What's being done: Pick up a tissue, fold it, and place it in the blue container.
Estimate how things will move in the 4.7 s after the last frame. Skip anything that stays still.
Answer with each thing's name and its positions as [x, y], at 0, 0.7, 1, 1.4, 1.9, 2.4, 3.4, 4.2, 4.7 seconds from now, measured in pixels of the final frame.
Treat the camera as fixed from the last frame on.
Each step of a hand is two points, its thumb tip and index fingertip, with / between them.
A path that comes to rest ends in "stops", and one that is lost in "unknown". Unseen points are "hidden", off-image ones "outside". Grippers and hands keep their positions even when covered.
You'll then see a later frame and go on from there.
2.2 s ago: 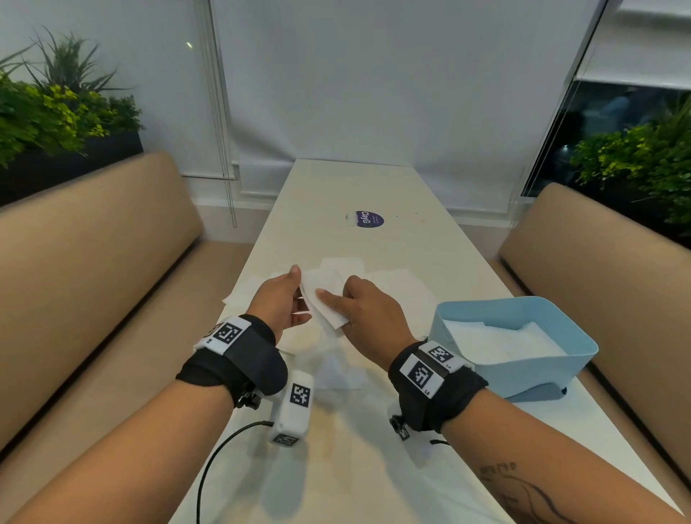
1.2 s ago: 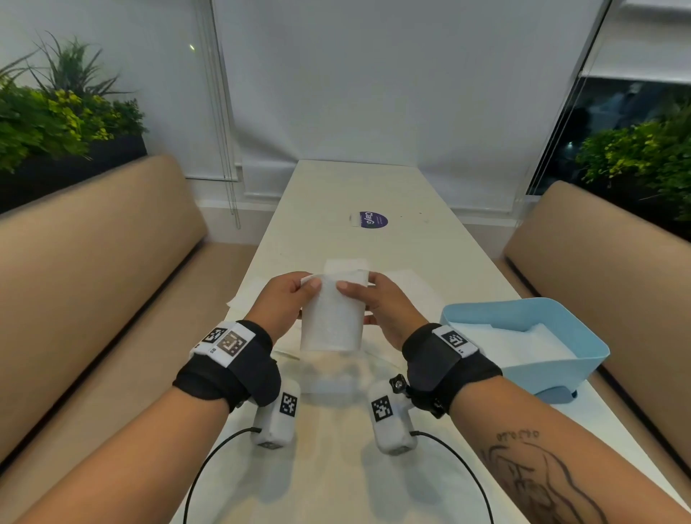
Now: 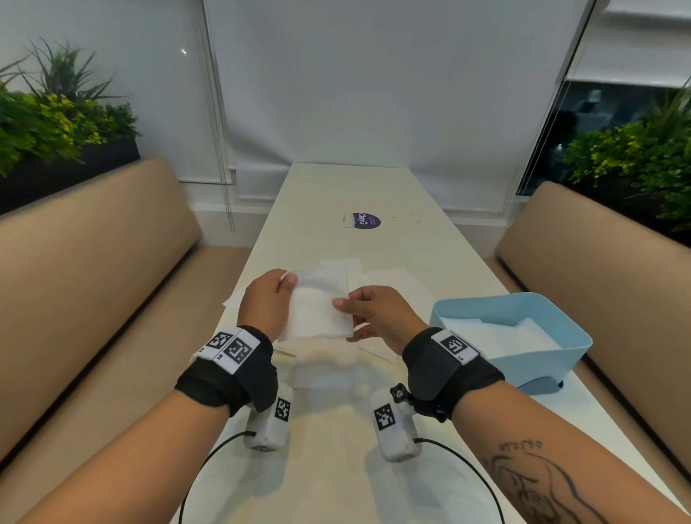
white tissue: [318, 304] [339, 302] [353, 291] [411, 269] [483, 328] [473, 341] [483, 340] stops
left hand: [288, 273]/[294, 291] [314, 267]/[313, 287] [325, 259]/[327, 274] [366, 254]/[353, 244] [449, 302]/[460, 296] [457, 320]/[442, 323] [291, 332]/[288, 347] [318, 337]/[315, 340] [320, 334]/[310, 350]
right hand: [333, 303]/[345, 309] [362, 262]/[376, 287] [357, 286]/[360, 293] [439, 258]/[440, 271] [507, 328]/[505, 329] [494, 350]/[493, 344] [346, 339]/[362, 318] [351, 339]/[375, 300] [342, 301]/[355, 309]

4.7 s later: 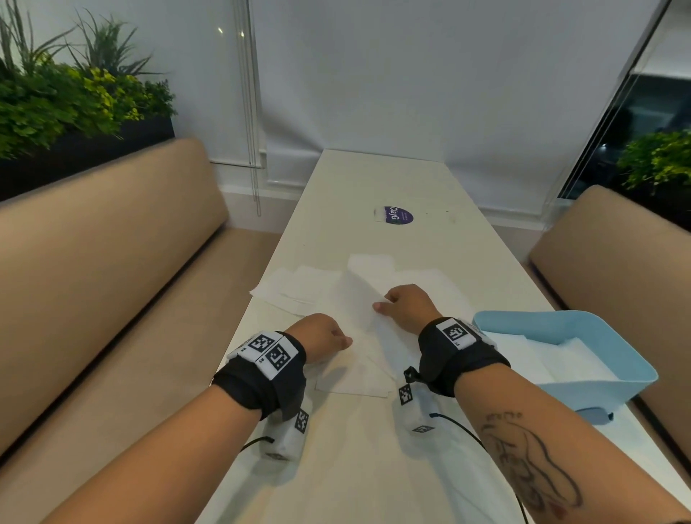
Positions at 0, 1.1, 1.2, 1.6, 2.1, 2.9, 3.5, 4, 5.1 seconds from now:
white tissue: [360, 311] [361, 285] [351, 287] [352, 282] [353, 286] [337, 283] [353, 289] [356, 279] [363, 280]
left hand: [350, 336]/[337, 351] [324, 286]/[318, 274] [326, 279]/[306, 257] [343, 270]/[322, 242] [329, 273]/[319, 242] [315, 262]/[305, 235] [323, 267]/[319, 243] [321, 265]/[314, 242] [332, 261]/[330, 235]
right hand: [373, 301]/[387, 312] [404, 265]/[408, 261] [387, 278]/[379, 256] [369, 306]/[364, 270] [372, 323]/[355, 280] [365, 288]/[388, 245] [386, 271]/[388, 289] [356, 306]/[373, 260] [378, 282]/[387, 295]

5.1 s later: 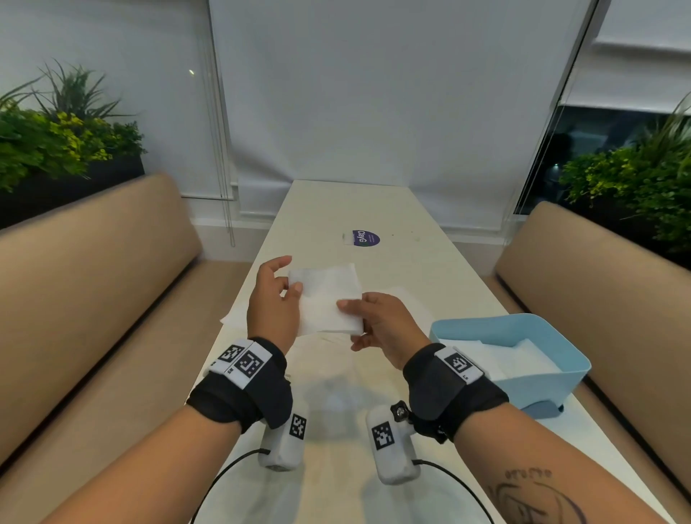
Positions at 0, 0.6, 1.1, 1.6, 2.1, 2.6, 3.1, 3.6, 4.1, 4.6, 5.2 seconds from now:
white tissue: [325, 298] [336, 309] [325, 307] [336, 299] [386, 292] [480, 299] [515, 343] [504, 349] [505, 357] [495, 363] hidden
left hand: [295, 283]/[291, 259] [307, 289]/[308, 266] [292, 284]/[287, 260] [303, 281]/[299, 259] [350, 275]/[340, 257] [443, 311]/[438, 283] [474, 373]/[466, 360] [470, 375]/[464, 361] [463, 364]/[467, 374] [464, 368]/[445, 389] [363, 308]/[364, 314]
right hand: [337, 299]/[347, 311] [361, 274]/[361, 297] [346, 334]/[356, 339] [355, 327]/[371, 343] [392, 305]/[395, 306] [500, 289]/[496, 288] [534, 329]/[532, 334] [538, 334]/[535, 316] [537, 355]/[541, 316] [527, 356]/[517, 352] [404, 317]/[403, 323]

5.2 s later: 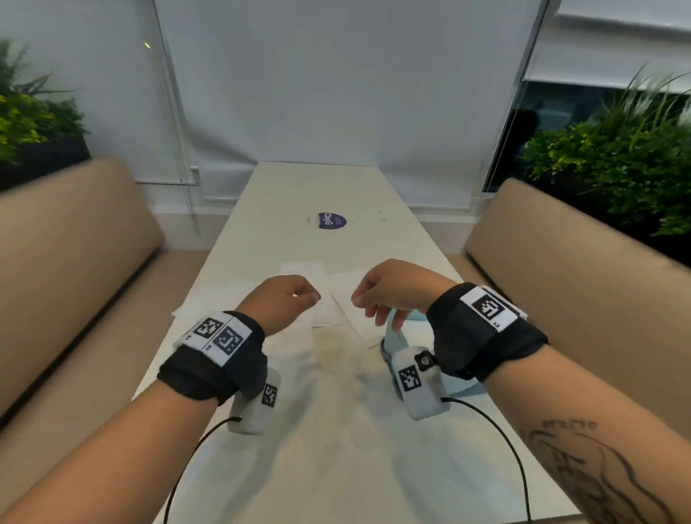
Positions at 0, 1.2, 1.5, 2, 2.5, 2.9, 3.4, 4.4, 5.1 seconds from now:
white tissue: hidden [275, 369] [277, 366] [274, 324] [263, 342] [267, 355] [291, 346] [282, 323] [285, 295]
left hand: [316, 293]/[319, 299] [258, 352]/[259, 340] [259, 342]/[255, 331] [252, 318]/[253, 316] [259, 322]/[266, 326] [256, 327]/[269, 315] [274, 303]/[290, 302] [264, 301]/[275, 288] [277, 328]/[274, 306]
right hand: [357, 300]/[357, 306] [284, 368]/[296, 343] [282, 353]/[299, 347] [290, 332]/[278, 311] [279, 351]/[267, 349] [295, 367]/[286, 365] [282, 328]/[296, 323] [275, 331]/[291, 308] [299, 330]/[303, 317]

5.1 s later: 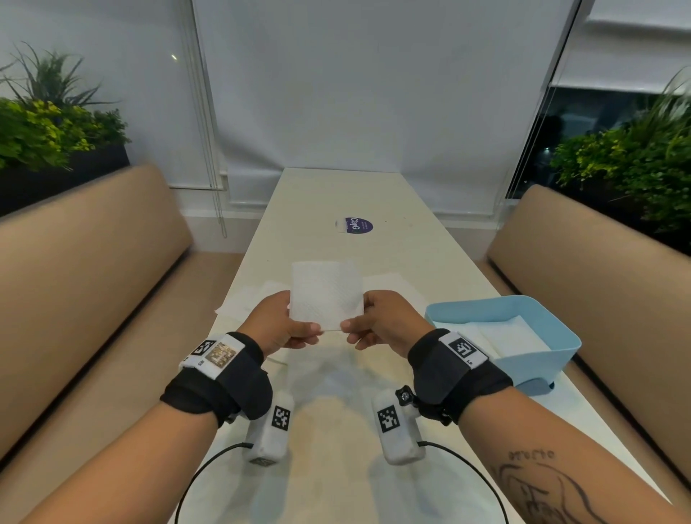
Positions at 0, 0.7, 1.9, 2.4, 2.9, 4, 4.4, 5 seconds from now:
white tissue: [326, 295] [399, 267] [471, 343] [490, 338] stops
left hand: [321, 326]/[317, 306] [369, 270]/[356, 250] [452, 331]/[442, 334] [321, 313]/[320, 325] [291, 323]/[292, 323] [293, 341]/[300, 336] [289, 314]/[275, 333] [318, 291]/[320, 292]
right hand: [342, 329]/[345, 317] [423, 267]/[419, 266] [475, 352]/[483, 342] [361, 331]/[374, 330] [323, 323]/[332, 310] [329, 308]/[323, 295] [331, 293]/[331, 299] [335, 286]/[345, 297]

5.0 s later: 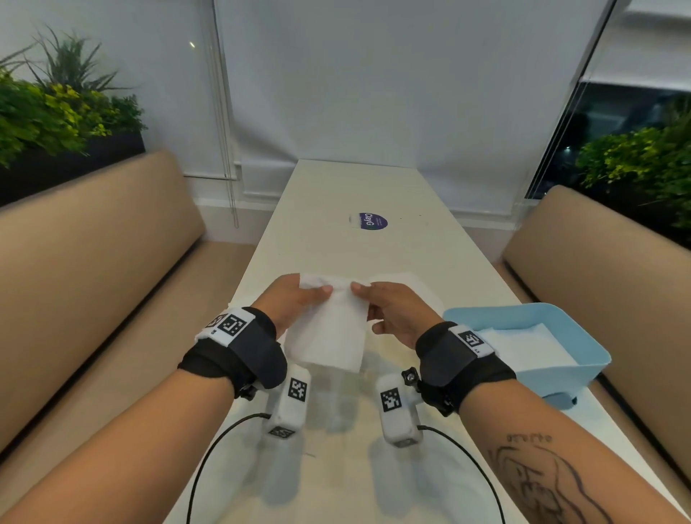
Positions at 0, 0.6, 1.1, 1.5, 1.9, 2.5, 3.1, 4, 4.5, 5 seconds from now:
white tissue: [329, 324] [353, 295] [330, 304] [329, 303] [327, 305] [324, 304] [330, 299] [353, 295] [464, 288] [536, 340]
left hand: [332, 290]/[334, 290] [318, 307]/[318, 299] [315, 286]/[327, 288] [311, 278]/[325, 285] [315, 270]/[332, 289] [296, 264]/[322, 294] [307, 277]/[316, 280] [330, 270]/[328, 296] [419, 285]/[413, 271] [498, 328]/[516, 321]
right hand: [350, 285]/[359, 298] [382, 280]/[383, 270] [350, 309]/[332, 273] [343, 314]/[327, 278] [337, 338]/[324, 297] [335, 327]/[320, 294] [354, 273]/[353, 278] [375, 269]/[379, 294] [490, 277]/[509, 270] [563, 328]/[546, 328]

